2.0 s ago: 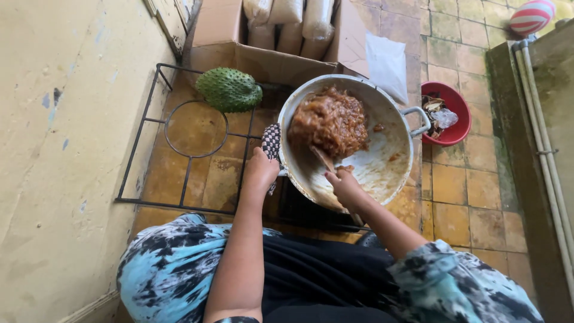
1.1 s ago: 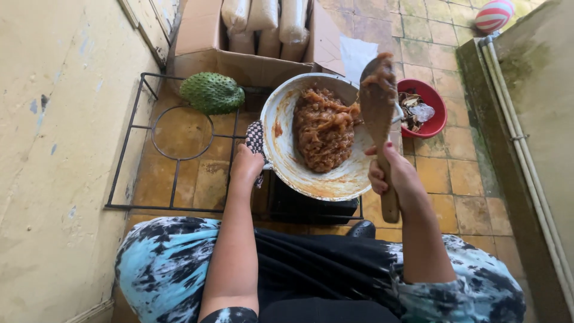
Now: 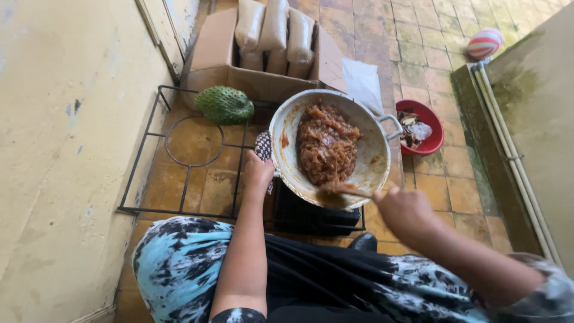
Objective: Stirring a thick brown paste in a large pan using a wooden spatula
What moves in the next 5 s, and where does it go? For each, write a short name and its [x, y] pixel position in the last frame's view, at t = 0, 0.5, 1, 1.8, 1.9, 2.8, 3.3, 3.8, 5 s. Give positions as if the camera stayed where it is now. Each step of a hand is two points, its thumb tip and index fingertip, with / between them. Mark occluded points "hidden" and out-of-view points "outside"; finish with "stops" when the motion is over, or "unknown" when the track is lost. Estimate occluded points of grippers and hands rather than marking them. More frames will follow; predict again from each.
wooden spatula: [352, 193] [337, 190] [325, 188] [336, 160] [340, 161] [374, 198] [372, 191] stops
checkered pot holder cloth: [263, 148] [265, 147] [263, 150] [262, 151] [262, 149] [249, 160] [257, 162] [239, 168] [260, 158]
left hand: [267, 160]/[257, 157] [265, 163]/[260, 155] [262, 164]/[257, 156] [264, 165]/[257, 157] [263, 164]/[257, 156] [243, 153]/[237, 163] [246, 155]/[242, 172] [235, 173]/[220, 172] [144, 287]/[159, 276]
right hand: [390, 206]/[385, 206] [362, 204]/[360, 207] [346, 206]/[343, 206] [343, 179]/[344, 166] [355, 176]/[354, 173] [391, 216]/[392, 202] [388, 154]/[387, 157] [388, 146]/[384, 138] [446, 214]/[444, 208]

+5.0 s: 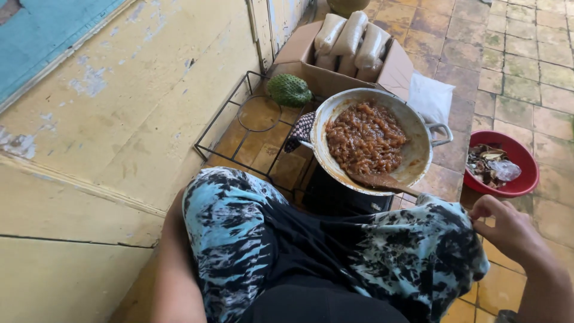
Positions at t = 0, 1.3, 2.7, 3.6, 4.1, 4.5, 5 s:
wooden spatula: [391, 185] [396, 193] [397, 181] [375, 168] [365, 161] stops
checkered pot holder cloth: [301, 130] [303, 126] [322, 183] [319, 177] [318, 177] [316, 176] [313, 175]
left hand: [195, 191]/[205, 191] [310, 121]/[310, 119] [326, 185]/[320, 179] [322, 179]/[317, 174] [320, 178]/[311, 168] stops
right hand: [474, 226]/[473, 220] [414, 220]/[425, 197] [415, 197]/[414, 192] [388, 184]/[389, 187] [379, 182]/[379, 184] [371, 174]/[375, 181] [376, 180]/[380, 168]

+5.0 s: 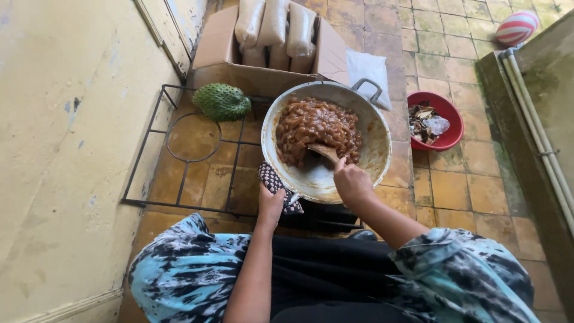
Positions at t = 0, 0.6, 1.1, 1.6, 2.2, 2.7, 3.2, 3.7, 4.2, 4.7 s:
wooden spatula: [329, 155] [338, 157] [333, 158] [327, 157] [337, 178] [357, 169] [361, 172] [351, 179] [347, 182] [337, 181]
right hand: [344, 176]/[344, 162] [353, 172]/[356, 167] [350, 175]/[351, 174] [343, 172]/[342, 171] [370, 197]/[367, 192] [386, 187]/[383, 183] [382, 188]/[381, 190] [376, 198]/[371, 192] [370, 202]/[365, 194] [369, 202]/[358, 191]

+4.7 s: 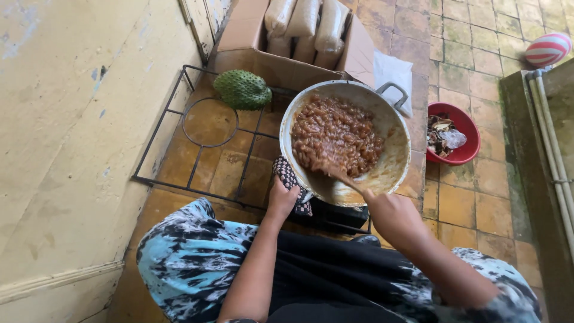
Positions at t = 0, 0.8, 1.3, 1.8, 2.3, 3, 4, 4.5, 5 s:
wooden spatula: [350, 183] [340, 154] [358, 156] [367, 153] [350, 157] [350, 186] [361, 182] [362, 160] [396, 152]
right hand: [380, 208]/[370, 196] [348, 179]/[350, 166] [370, 178]/[369, 164] [380, 174]/[378, 163] [363, 176]/[361, 168] [377, 219]/[371, 203] [387, 205]/[380, 191] [392, 167]/[388, 171] [439, 149]/[438, 159]

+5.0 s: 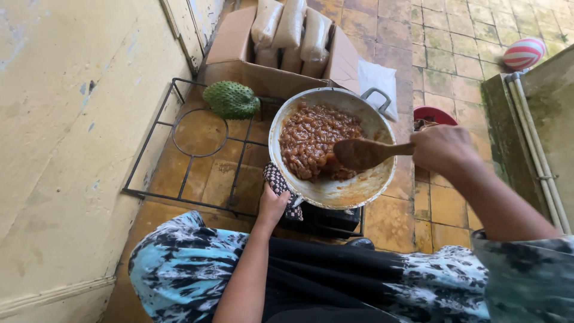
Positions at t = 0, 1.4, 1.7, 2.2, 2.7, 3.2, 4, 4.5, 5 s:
wooden spatula: [381, 152] [314, 164] [338, 161] [364, 170] [356, 162] [383, 153] [344, 194] [300, 154] [356, 164]
right hand: [421, 147]/[421, 157] [314, 166]/[310, 177] [347, 162]/[335, 171] [372, 174]/[360, 182] [361, 180]/[370, 184] [391, 173]/[401, 170] [370, 202]/[371, 206] [295, 163]/[297, 171] [363, 168]/[348, 173]

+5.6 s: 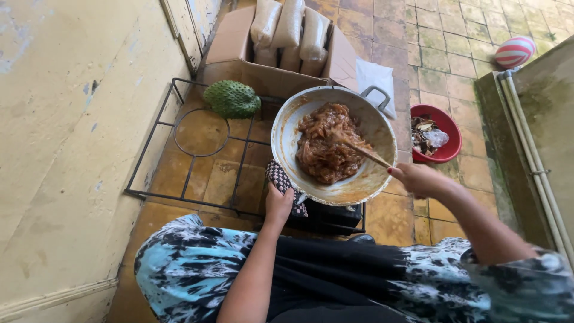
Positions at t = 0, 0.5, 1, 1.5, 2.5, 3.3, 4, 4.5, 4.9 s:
wooden spatula: [366, 153] [398, 165] [349, 117] [376, 147] [395, 166] [340, 150] [360, 133] [411, 152] [367, 179]
checkered pot holder cloth: [282, 182] [282, 185] [281, 188] [282, 186] [273, 177] stops
left hand: [290, 190]/[279, 183] [289, 192]/[277, 183] [288, 197]/[274, 184] [293, 193]/[278, 183] [288, 186]/[271, 178] [280, 189]/[268, 178] stops
right hand: [388, 173]/[396, 181] [403, 181]/[418, 175] [365, 122]/[368, 116] [410, 147]/[401, 144] [418, 174]/[420, 170] [342, 152]/[334, 157] [358, 168]/[367, 172] [425, 159]/[431, 163] [377, 191]/[384, 189]

